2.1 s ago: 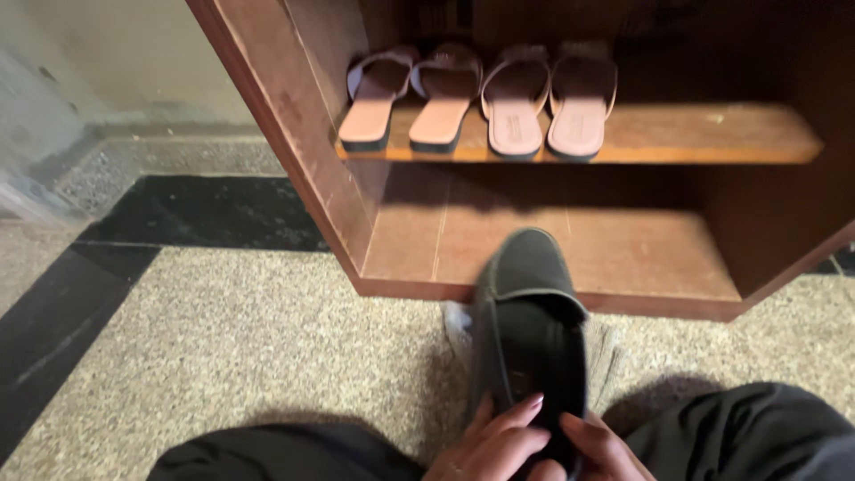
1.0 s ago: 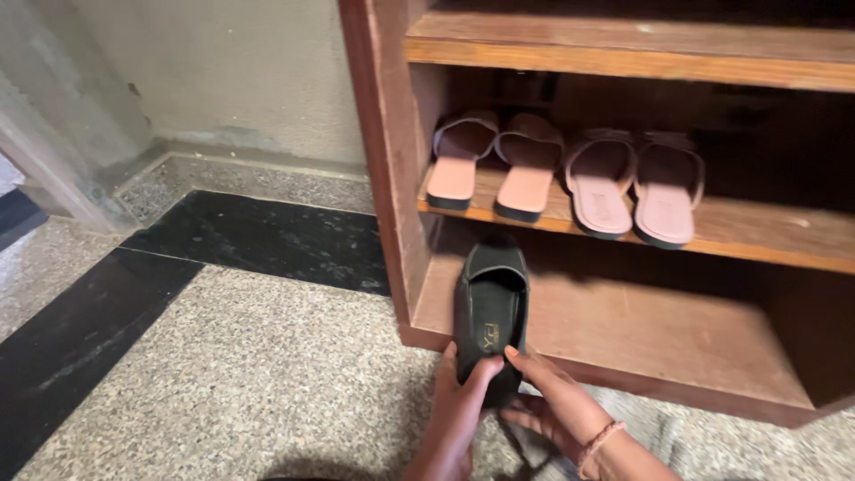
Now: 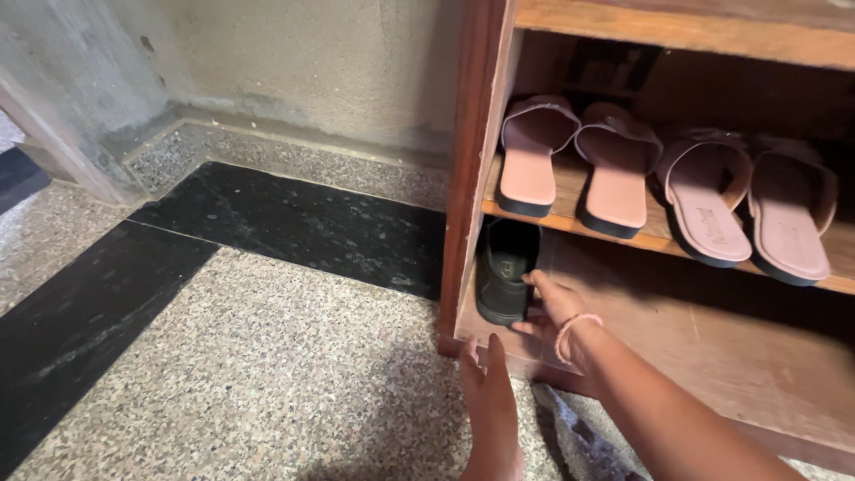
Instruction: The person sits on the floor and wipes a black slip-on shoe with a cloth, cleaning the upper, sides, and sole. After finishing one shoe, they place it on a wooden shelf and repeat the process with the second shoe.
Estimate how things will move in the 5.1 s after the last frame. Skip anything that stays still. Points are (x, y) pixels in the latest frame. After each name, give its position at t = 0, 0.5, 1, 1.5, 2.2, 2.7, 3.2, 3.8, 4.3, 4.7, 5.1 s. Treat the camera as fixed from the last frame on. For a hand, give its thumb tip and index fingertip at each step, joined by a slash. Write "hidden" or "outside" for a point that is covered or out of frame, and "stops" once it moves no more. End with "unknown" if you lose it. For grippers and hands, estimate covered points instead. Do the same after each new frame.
black slip-on shoe: (508, 267) (530, 269) stops
grey knitted cloth: (584, 444) (584, 444) (584, 444) outside outside outside outside outside outside outside outside
left hand: (493, 340)/(474, 339) (558, 350)/(517, 317) (658, 476)/(622, 450) outside outside outside outside outside outside outside outside
right hand: (528, 274)/(524, 283) (563, 299)/(540, 304) (693, 462)/(669, 398) outside outside outside outside outside outside outside outside

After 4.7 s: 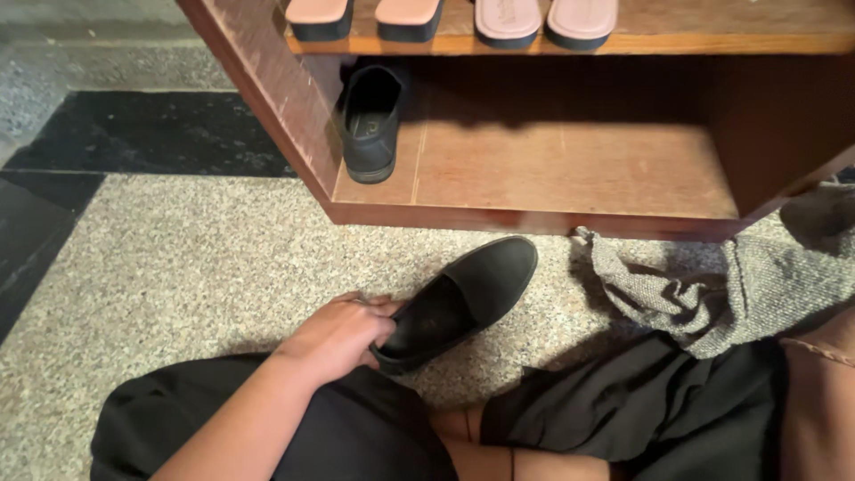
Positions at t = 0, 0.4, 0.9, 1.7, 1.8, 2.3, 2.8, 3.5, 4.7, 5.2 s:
black slip-on shoe: (457, 302) (457, 293) (442, 303) (444, 308) (446, 309) (459, 334) (452, 320) (455, 318) (442, 309) (446, 310)
grey knitted cloth: (721, 291) (676, 289) (583, 274) (574, 281) (581, 276) (575, 268) (586, 264) (588, 266) (571, 272) (579, 278)
left hand: (371, 367)/(370, 344) (428, 332)/(426, 287) (463, 259)/(480, 276) (468, 273)/(477, 282) (475, 284)/(486, 289) (493, 319)/(495, 312) (502, 322)/(504, 308) (505, 332)/(498, 333) (470, 271)/(485, 281) (465, 275)/(471, 283)
right hand: (821, 240)/(795, 233) (733, 241)/(731, 232) (517, 319)/(515, 280) (504, 366)/(498, 316) (517, 345)/(515, 300) (523, 337)/(501, 292) (532, 329)/(511, 285) (542, 318)/(513, 287) (517, 335)/(490, 299) (521, 360)/(502, 313)

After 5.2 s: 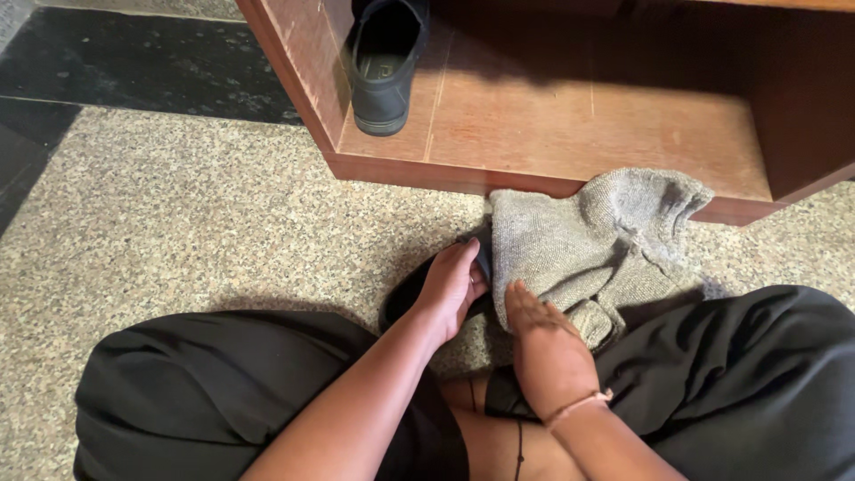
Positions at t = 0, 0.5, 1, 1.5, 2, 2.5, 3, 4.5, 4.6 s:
black slip-on shoe: (452, 278) (452, 278) (460, 279) (467, 279) (468, 283) (461, 278) (460, 287) (478, 281) (471, 298)
grey knitted cloth: (601, 251) (605, 247) (610, 244) (624, 241) (612, 237) (599, 245) (610, 244) (624, 232) (618, 232)
left hand: (475, 242)/(481, 251) (494, 249)/(496, 253) (495, 260)/(497, 262) (485, 255)/(481, 265) (485, 257)/(483, 265) (479, 248)/(485, 262) (487, 252)/(498, 266) (536, 301)/(526, 299) (526, 303)/(526, 309)
right hand: (531, 333)/(514, 283) (522, 313)/(513, 276) (535, 302)/(522, 279) (561, 280)/(550, 270) (556, 259)/(566, 248) (517, 292)/(528, 275) (521, 295)/(529, 274) (576, 267)/(567, 249) (557, 276)/(544, 260)

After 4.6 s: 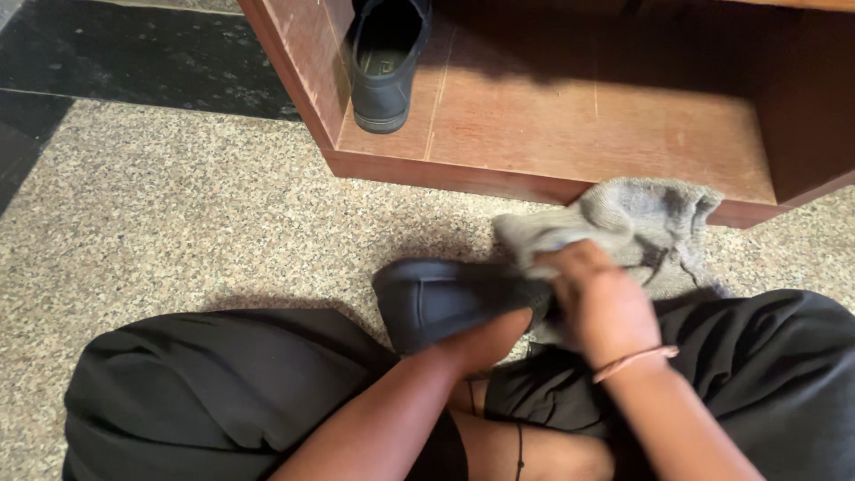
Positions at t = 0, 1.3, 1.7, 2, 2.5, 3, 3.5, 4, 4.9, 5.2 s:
black slip-on shoe: (470, 299) (469, 291) (476, 283) (471, 296) (476, 278) (484, 262) (498, 249) (498, 244) (449, 243) (463, 248)
grey knitted cloth: (621, 234) (608, 237) (610, 233) (610, 234) (609, 233) (618, 238) (601, 251) (605, 260) (548, 266) (557, 267)
left hand: (526, 304)/(525, 310) (522, 309)/(516, 315) (531, 291)/(524, 295) (534, 302)/(526, 300) (535, 302)/(525, 296) (499, 247)/(507, 254) (458, 218)/(499, 214) (446, 217)/(481, 210) (408, 225)/(428, 210) (431, 232)/(454, 216)
right hand: (558, 278)/(545, 261) (571, 282)/(558, 263) (586, 277)/(582, 259) (572, 278)/(563, 258) (596, 275)/(600, 259) (579, 273)/(586, 255) (580, 255)/(589, 251) (539, 304)/(545, 297) (479, 309)/(485, 296) (503, 232)/(514, 226)

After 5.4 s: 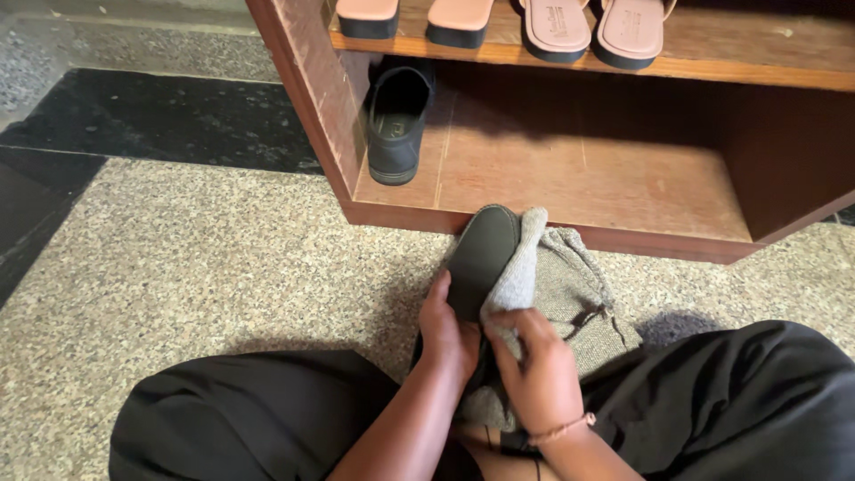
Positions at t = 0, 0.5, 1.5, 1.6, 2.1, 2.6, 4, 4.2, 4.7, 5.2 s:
black slip-on shoe: (470, 291) (488, 302) (489, 322) (489, 323) (489, 328) (478, 336) (509, 300) (506, 278) (497, 278) (435, 298)
grey knitted cloth: (550, 297) (559, 316) (584, 305) (587, 306) (590, 312) (587, 306) (573, 333) (578, 308) (585, 292) (554, 312)
left hand: (444, 275)/(464, 261) (480, 279)/(490, 279) (554, 324)/(548, 307) (555, 324)/(538, 311) (560, 335)/(554, 317) (528, 328)/(522, 325) (490, 279)/(514, 271) (460, 257)/(494, 243) (450, 263)/(478, 250) (418, 275)/(442, 270)
right hand: (499, 330)/(500, 318) (539, 277)/(548, 266) (589, 256)/(603, 246) (586, 267)/(596, 256) (607, 259)/(620, 250) (595, 285)/(591, 266) (585, 303)/(582, 297) (532, 335)/(539, 334) (544, 312)/(556, 304) (497, 376)/(492, 352)

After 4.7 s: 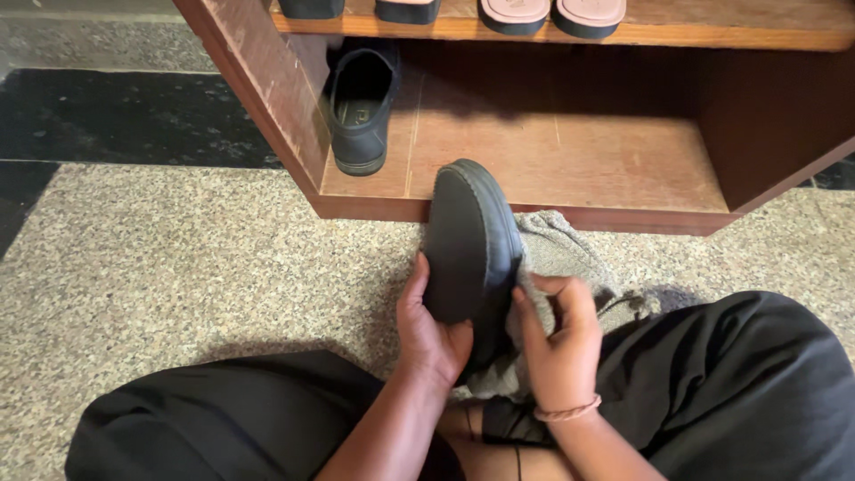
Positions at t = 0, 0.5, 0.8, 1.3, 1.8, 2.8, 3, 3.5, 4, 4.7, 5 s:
black slip-on shoe: (470, 265) (412, 289) (444, 286) (432, 291) (429, 293) (444, 302) (444, 301) (443, 300) (444, 301) (448, 302) (437, 295)
grey knitted cloth: (558, 274) (530, 296) (548, 277) (532, 287) (522, 300) (536, 286) (542, 283) (536, 281) (536, 290) (542, 290) (542, 285)
left hand: (420, 253)/(450, 238) (393, 267)/(418, 260) (416, 272)/(435, 256) (410, 270)/(424, 264) (411, 272)/(432, 264) (418, 275)/(434, 269) (417, 275)/(432, 269) (418, 275)/(428, 269) (421, 274)/(429, 267) (430, 273)/(435, 270) (474, 300)/(467, 310)
right hand: (518, 297)/(530, 288) (476, 365)/(470, 341) (488, 295)/(488, 274) (484, 361)/(472, 342) (500, 419)/(477, 399) (495, 336)/(488, 316) (482, 320)/(483, 301) (489, 327)/(488, 312) (507, 374)/(495, 354) (516, 382)/(498, 363) (513, 367)/(505, 350)

